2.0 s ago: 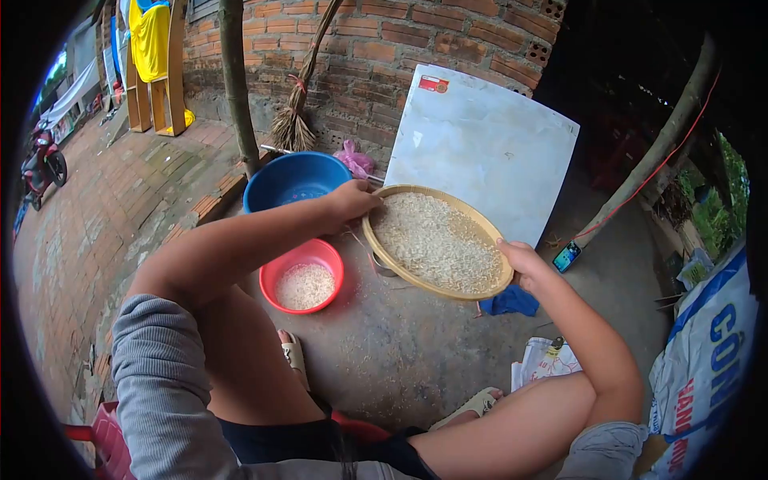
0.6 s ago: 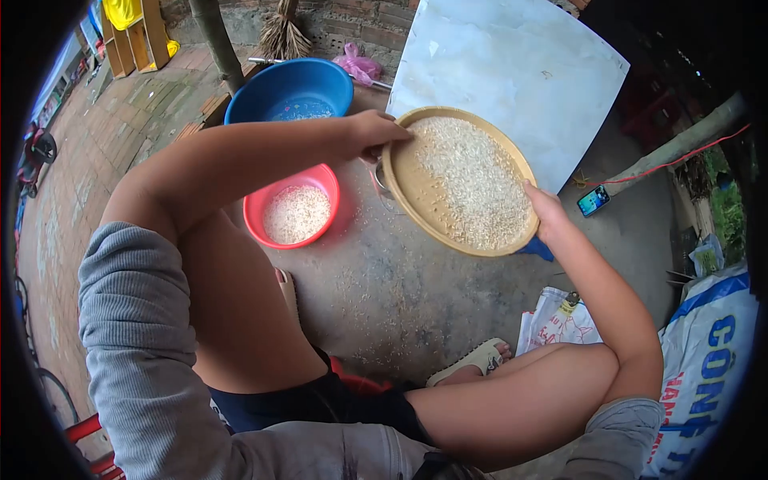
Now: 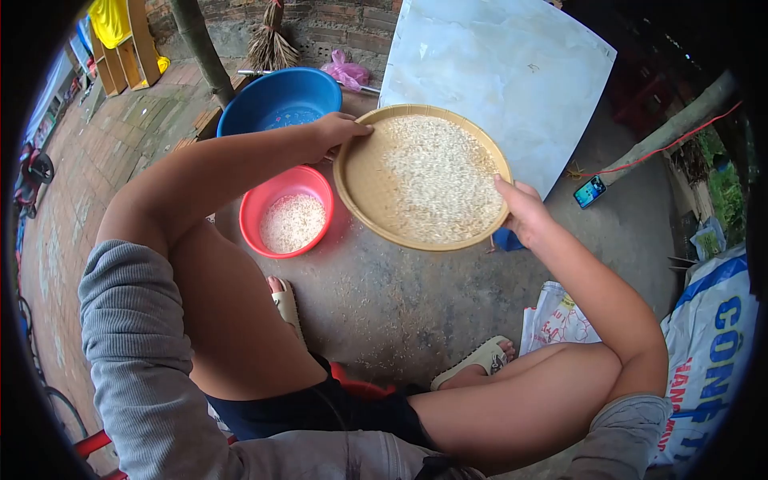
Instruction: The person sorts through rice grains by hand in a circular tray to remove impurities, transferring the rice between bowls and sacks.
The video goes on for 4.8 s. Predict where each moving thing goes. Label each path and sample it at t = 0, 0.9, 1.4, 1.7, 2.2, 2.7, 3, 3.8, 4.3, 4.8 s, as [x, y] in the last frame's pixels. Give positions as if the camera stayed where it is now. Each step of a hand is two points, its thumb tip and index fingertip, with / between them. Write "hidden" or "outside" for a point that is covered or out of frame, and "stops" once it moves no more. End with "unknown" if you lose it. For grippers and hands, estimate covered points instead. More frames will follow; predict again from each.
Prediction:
round woven bamboo tray: [424, 178] [413, 180] [454, 201] [424, 185] [402, 180] [418, 189] [441, 192] [403, 153] [400, 212] [428, 162]
left hand: [372, 130]/[369, 134] [368, 128]/[362, 134] [399, 162]/[386, 169] [369, 139]/[361, 144] [355, 119]/[347, 142] [362, 141]/[351, 155] [381, 156]/[369, 167] [331, 104]/[336, 113] [321, 177]/[317, 187] [354, 137]/[342, 153]
right hand: [496, 177]/[490, 187] [486, 191]/[485, 196] [518, 191]/[506, 197] [497, 187]/[491, 191] [477, 192]/[472, 196] [494, 189]/[485, 195] [505, 192]/[497, 196] [497, 145]/[490, 156] [496, 189]/[492, 200] [506, 142]/[508, 149]

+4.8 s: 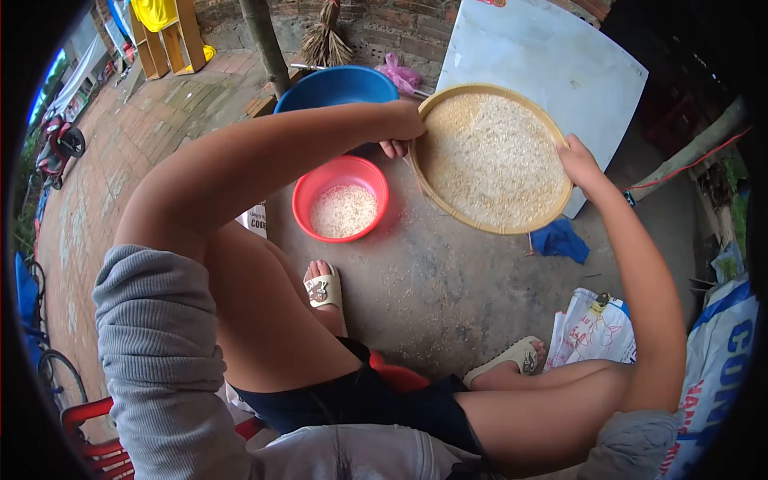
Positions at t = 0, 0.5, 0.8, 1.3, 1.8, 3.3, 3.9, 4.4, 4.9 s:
round woven bamboo tray: [491, 158] [449, 254] [436, 244] stops
left hand: [428, 130]/[414, 143] [414, 224]/[404, 225] [400, 221]/[393, 215] unknown
right hand: [556, 147]/[556, 154] [493, 256]/[494, 261] [479, 251]/[484, 248] [475, 256]/[481, 250] [445, 265]/[449, 255] [441, 238]/[444, 232] [436, 241]/[438, 240] [431, 265]/[434, 260] [455, 213]/[460, 208]

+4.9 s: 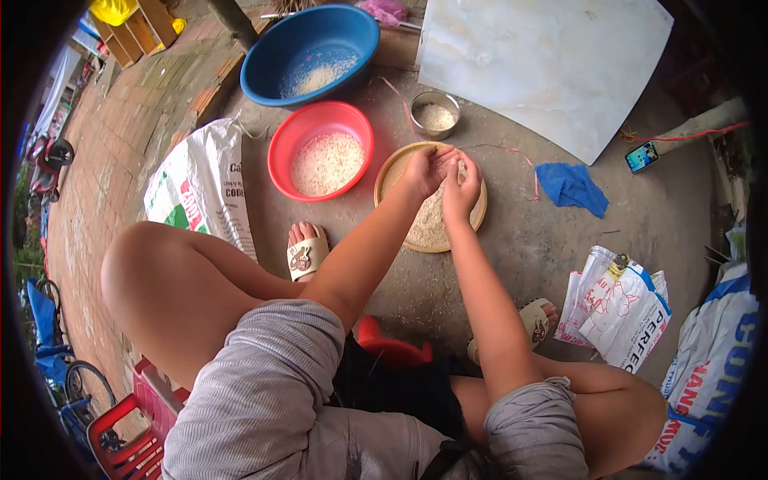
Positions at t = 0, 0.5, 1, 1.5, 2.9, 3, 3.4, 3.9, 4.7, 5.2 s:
left hand: [433, 146]/[450, 146] [607, 99]/[588, 106] [649, 149]/[605, 77] [648, 140]/[677, 88] [485, 144]/[474, 147] [470, 140]/[485, 153] [442, 156]/[458, 152] [414, 148]/[429, 147] [406, 146]/[411, 147] [415, 196]/[423, 179]
right hand: [452, 160]/[458, 153] [560, 82]/[556, 62] [585, 58]/[576, 25] [655, 76]/[654, 53] [497, 176]/[483, 168] [505, 171]/[491, 161] [448, 174]/[443, 159] [449, 201]/[458, 177] stops

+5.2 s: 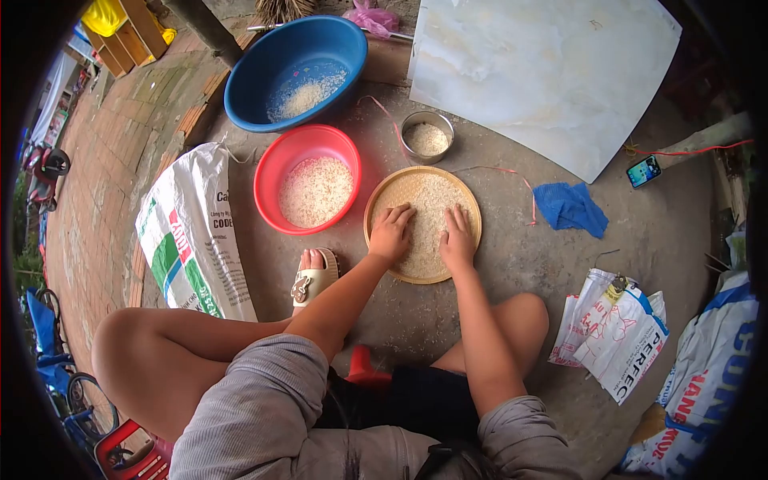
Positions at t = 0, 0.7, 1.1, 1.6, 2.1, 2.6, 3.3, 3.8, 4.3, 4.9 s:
left hand: [405, 227]/[413, 210] [404, 229]/[414, 210] [409, 214]/[411, 202] [402, 197]/[418, 197] [395, 204]/[409, 203] [406, 209]/[420, 210] [398, 213]/[410, 214] [401, 212]/[416, 212] stops
right hand: [446, 233]/[449, 209] [436, 254]/[445, 237] [436, 240]/[438, 236] [438, 220]/[444, 213] [439, 237]/[441, 231] [430, 222]/[428, 211] [436, 235]/[439, 231] [427, 224]/[430, 210] [434, 235]/[437, 228] [435, 225]/[436, 215]

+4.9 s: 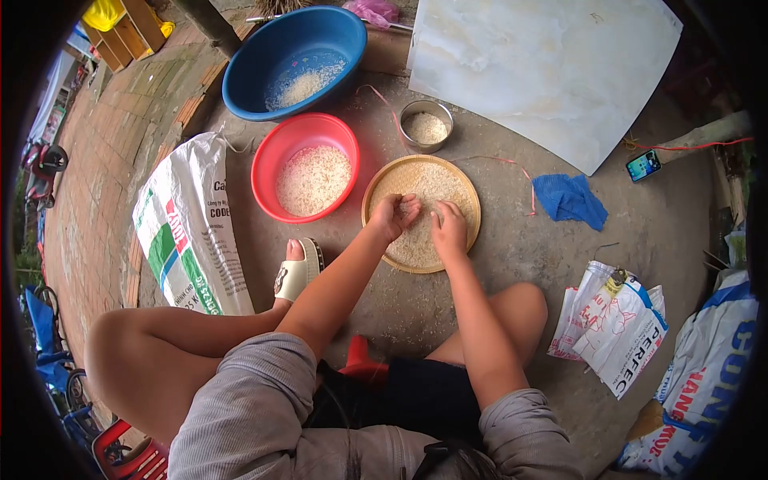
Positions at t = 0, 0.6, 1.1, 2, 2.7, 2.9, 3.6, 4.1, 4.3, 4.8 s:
left hand: [399, 196]/[412, 197] [405, 135]/[404, 129] [413, 207]/[413, 181] [428, 172]/[420, 162] [387, 118]/[456, 106] [402, 117]/[466, 108] [412, 177]/[434, 174] [382, 174]/[403, 169] [384, 172]/[405, 167] [388, 185]/[408, 180]
right hand: [434, 213]/[435, 203] [439, 214]/[459, 195] unknown

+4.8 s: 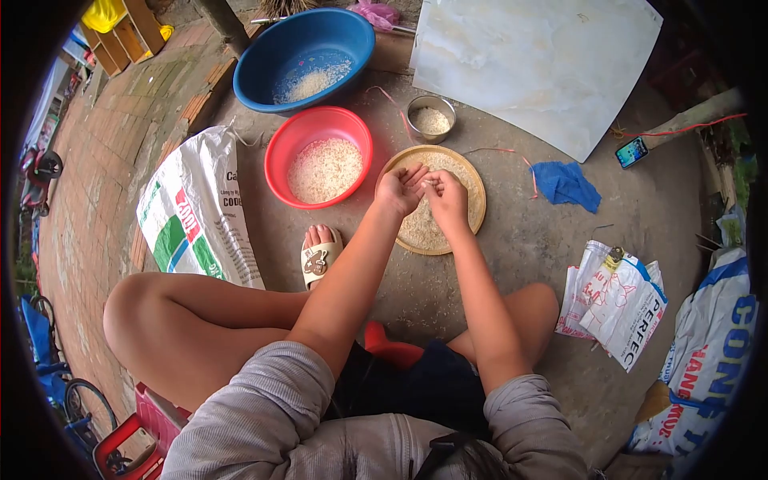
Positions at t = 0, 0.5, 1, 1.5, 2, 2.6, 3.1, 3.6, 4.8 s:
left hand: [402, 169]/[420, 164] [421, 162]/[441, 157] [424, 164]/[445, 160] [423, 165]/[444, 161] [433, 164]/[443, 167] [422, 156]/[437, 153] [479, 192]/[469, 179] [423, 182]/[414, 168] [424, 210]/[417, 184]
right hand: [425, 186]/[428, 181] [424, 176]/[425, 172] [431, 175]/[432, 170] [435, 172]/[431, 165] [443, 172]/[435, 157] [447, 170]/[448, 157] [470, 186]/[450, 175] [426, 192]/[411, 188] [445, 200]/[439, 196]

